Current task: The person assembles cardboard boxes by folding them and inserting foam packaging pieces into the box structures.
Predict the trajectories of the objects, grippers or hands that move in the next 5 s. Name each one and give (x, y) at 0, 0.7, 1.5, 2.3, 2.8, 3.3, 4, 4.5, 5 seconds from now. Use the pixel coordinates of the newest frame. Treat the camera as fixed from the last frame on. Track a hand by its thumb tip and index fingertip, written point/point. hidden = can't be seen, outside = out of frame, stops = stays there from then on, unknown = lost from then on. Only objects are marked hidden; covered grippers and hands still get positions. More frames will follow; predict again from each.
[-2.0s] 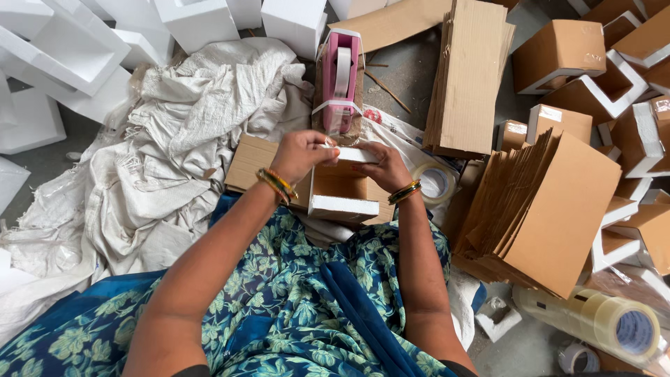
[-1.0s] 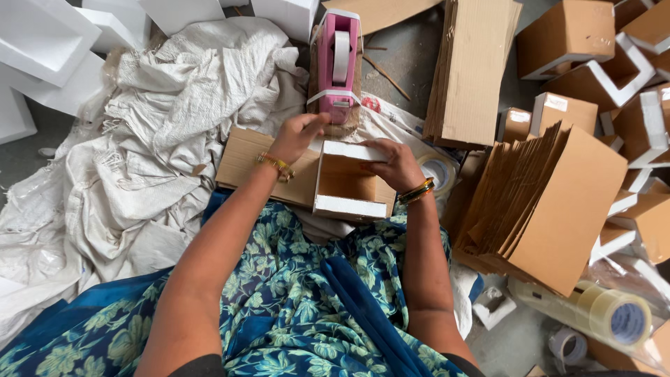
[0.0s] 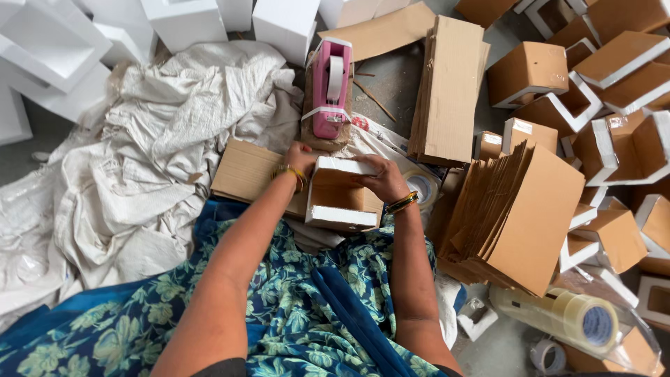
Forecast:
U-shaped foam piece covered with cardboard: (344, 193) (347, 187) (331, 194) (326, 168) (324, 174) (324, 166) (341, 165) (338, 163) (316, 192)
left hand: (325, 158)/(317, 150) (327, 177)/(325, 162) (306, 220)/(312, 205) (315, 166)/(289, 128) (312, 171)/(292, 138) (314, 164)/(302, 133) (328, 152)/(321, 135) (335, 147)/(327, 133) (315, 175)/(308, 162)
right hand: (356, 179)/(354, 159) (363, 173)/(363, 154) (359, 194)/(368, 154) (336, 191)/(356, 160) (338, 99)/(339, 99) (341, 145)/(334, 152) (329, 169)/(326, 162) (328, 153)/(327, 145) (341, 183)/(334, 179)

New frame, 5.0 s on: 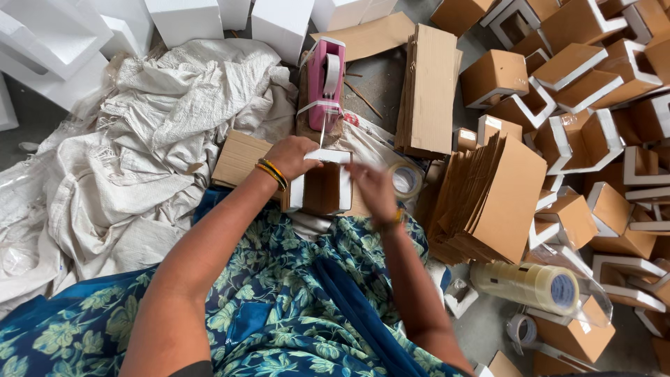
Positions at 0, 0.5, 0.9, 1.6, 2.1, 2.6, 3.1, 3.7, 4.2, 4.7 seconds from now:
U-shaped foam piece covered with cardboard: (321, 181) (327, 189) (329, 192) (328, 165) (351, 203) (347, 225) (389, 263) (397, 282) (423, 262) (432, 273)
left hand: (322, 165)/(314, 153) (328, 176)/(325, 162) (328, 173)/(321, 162) (306, 150)/(301, 135) (315, 186)/(315, 171) (326, 216)/(334, 212) (363, 254)/(360, 252) (391, 266)/(396, 244) (385, 275)/(398, 234) (417, 313)/(422, 286)
right hand: (348, 171)/(341, 168) (333, 120)/(327, 124) (330, 158)/(325, 157) (377, 173)/(372, 156) (349, 199)/(349, 183) (361, 223)/(373, 235) (412, 255)/(420, 228) (417, 272)/(423, 254) (432, 264)/(431, 259) (423, 321)/(439, 293)

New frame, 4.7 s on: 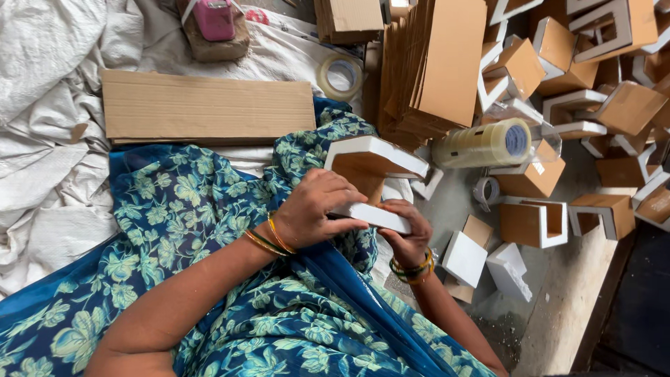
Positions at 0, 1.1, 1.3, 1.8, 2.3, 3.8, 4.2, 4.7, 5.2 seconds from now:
U-shaped foam piece covered with cardboard: (374, 183) (369, 157) hidden hidden hidden hidden hidden hidden hidden
white U-shaped foam piece: hidden hidden hidden hidden hidden (264, 92) (246, 94) (229, 94) (218, 98)
left hand: (364, 230)/(363, 201) (269, 189)/(265, 155) (235, 172)/(228, 153) (197, 146)/(188, 140) outside (164, 124)/(121, 102) (140, 98)/(125, 93) (212, 97)/(174, 78) (204, 103)/(175, 96)
right hand: (380, 234)/(389, 201) (394, 203)/(390, 172) (608, 58)/outside (302, 92)/(315, 96) (241, 115)/(247, 117) (292, 102)/(302, 45) (278, 100)/(282, 42) (253, 104)/(263, 44) (335, 75)/(336, 61)

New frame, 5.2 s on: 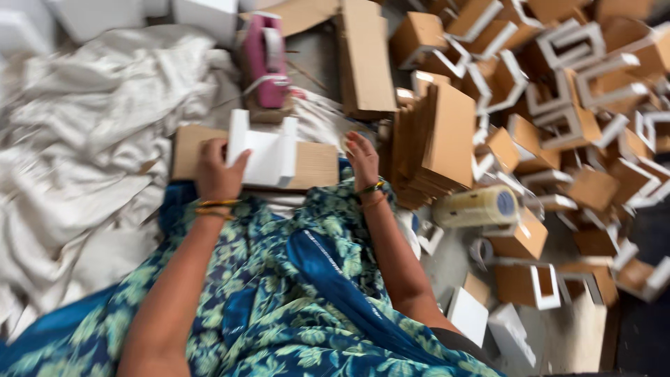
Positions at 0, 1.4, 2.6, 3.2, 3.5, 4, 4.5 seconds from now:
white U-shaped foam piece: (262, 150) (255, 147) (255, 150) (256, 151) (256, 153) (243, 157) (243, 157)
long tan cardboard strip: (255, 160) (255, 160) (255, 155) (257, 155) (257, 158) (245, 159) (233, 158)
bunch of brown cardboard sheets: (450, 136) (451, 131) (470, 126) (454, 130) (456, 133) (475, 117) (319, 212)
left hand: (250, 152)/(228, 144) (240, 157)/(212, 119) (236, 154)/(201, 121) (236, 151)/(201, 120) (239, 155)/(206, 123) (214, 149)/(170, 117) (298, 197)/(294, 172)
right hand: (352, 143)/(352, 134) (404, 181)/(442, 144) (447, 169)/(459, 147) (426, 148)/(482, 127) (433, 159)/(482, 130) (451, 154)/(501, 120) (358, 265)/(345, 209)

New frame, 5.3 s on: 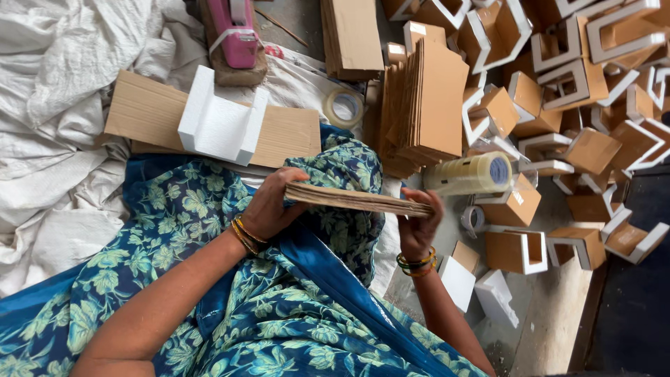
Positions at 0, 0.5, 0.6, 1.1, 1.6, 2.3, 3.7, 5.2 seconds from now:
bunch of brown cardboard sheets: (359, 199) (339, 190) (335, 188) (324, 191) (311, 185) (337, 181) (334, 203) (329, 186)
left hand: (308, 203)/(302, 178) (311, 194)/(272, 138) (308, 191)/(269, 131) (306, 189)/(258, 114) (297, 168)/(246, 106) (313, 186)/(310, 164) (311, 205)/(316, 186) (292, 175)/(283, 155)
right hand: (398, 214)/(437, 196) (374, 217)/(402, 193) (372, 218)/(398, 198) (371, 218)/(396, 197) (367, 207)/(389, 187) (367, 184)/(400, 151) (381, 193)/(376, 181) (382, 201)/(384, 183)

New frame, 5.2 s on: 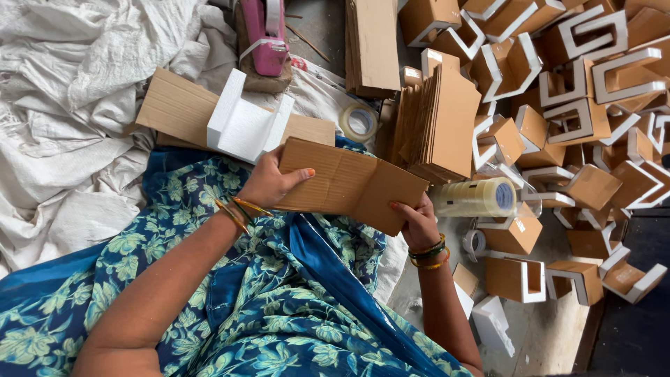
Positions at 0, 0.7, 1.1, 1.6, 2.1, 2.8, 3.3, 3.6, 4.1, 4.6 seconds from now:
bunch of brown cardboard sheets: (353, 185) (352, 180) (371, 190) (360, 160) (372, 81) (337, 75) stops
bunch of brown cardboard sheets: (454, 121) (454, 121) (454, 121) (454, 121) (454, 121) (454, 121) (458, 118) (464, 114) (354, 149) (362, 191)
left hand: (311, 174)/(303, 155) (321, 175)/(313, 156) (333, 204)/(329, 163) (321, 180)/(317, 131) (205, 72)/(196, 54) (213, 77)/(207, 75) (233, 78)/(225, 71) (231, 77)/(222, 76) (244, 110)/(256, 83) (328, 191)/(335, 176)
right hand: (395, 206)/(398, 189) (381, 206)/(391, 188) (361, 226)/(375, 210) (365, 193)/(393, 171) (400, 116)/(404, 112) (373, 138)/(396, 118) (424, 149)/(483, 130) (435, 152)/(486, 128) (393, 212)/(402, 169) (411, 214)/(434, 171)

